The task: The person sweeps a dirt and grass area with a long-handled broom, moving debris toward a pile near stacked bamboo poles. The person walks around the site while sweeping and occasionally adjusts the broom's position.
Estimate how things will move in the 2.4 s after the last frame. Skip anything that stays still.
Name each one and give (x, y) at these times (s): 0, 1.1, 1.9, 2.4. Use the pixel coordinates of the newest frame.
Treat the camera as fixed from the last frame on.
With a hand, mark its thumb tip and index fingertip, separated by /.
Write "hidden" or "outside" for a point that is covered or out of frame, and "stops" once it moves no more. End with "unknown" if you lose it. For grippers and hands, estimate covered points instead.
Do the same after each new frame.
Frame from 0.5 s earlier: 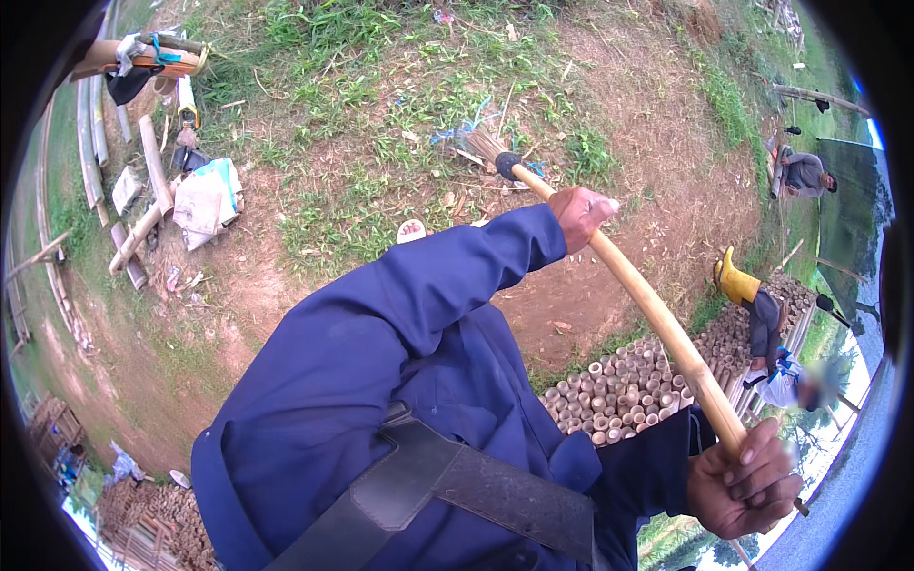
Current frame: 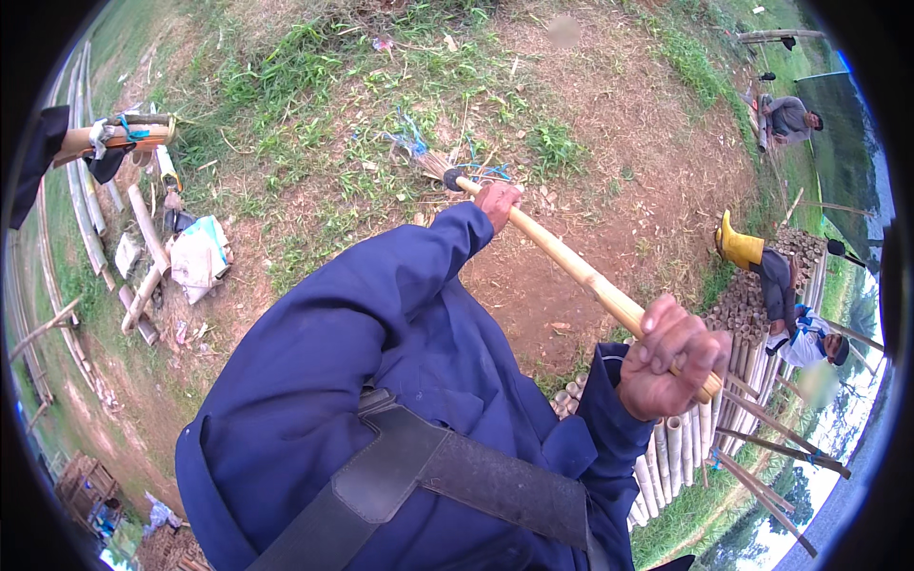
long-handled stick broom: (468, 187) (548, 260) (605, 422) (594, 467)
tangle of blue plastic string: (411, 143) (455, 80) (495, 103) (480, 128)
left hand: (516, 194)/(513, 201) (552, 321)/(546, 302) (485, 65)/(494, 96) (467, 57)/(478, 60)
right hand: (721, 352)/(687, 366) (534, 315)/(609, 287) (604, 435)/(615, 441) (594, 481)/(603, 488)

